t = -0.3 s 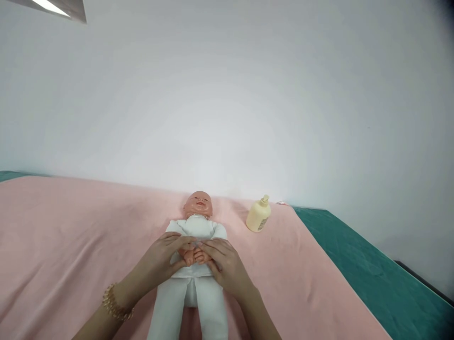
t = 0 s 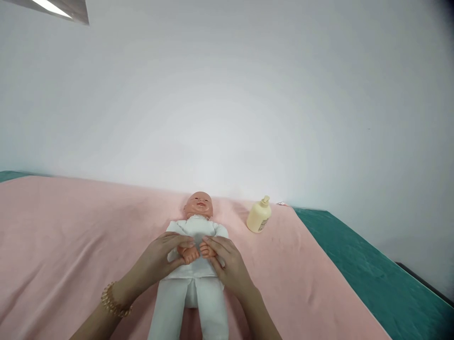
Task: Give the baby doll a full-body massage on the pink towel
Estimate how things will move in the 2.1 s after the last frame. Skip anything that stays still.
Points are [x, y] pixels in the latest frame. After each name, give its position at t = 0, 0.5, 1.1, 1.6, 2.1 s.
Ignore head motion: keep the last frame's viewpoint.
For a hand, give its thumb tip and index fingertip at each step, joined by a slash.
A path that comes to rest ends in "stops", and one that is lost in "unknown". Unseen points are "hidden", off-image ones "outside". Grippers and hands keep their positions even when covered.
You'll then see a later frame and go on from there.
left hand: [188, 254]/[192, 243] [132, 219]/[130, 210] [127, 231]/[128, 235] [149, 220]/[151, 207] [188, 253]/[200, 238]
right hand: [211, 255]/[203, 238] [252, 227]/[253, 223] [257, 225]/[256, 221] [246, 229]/[250, 219] [208, 258]/[199, 243]

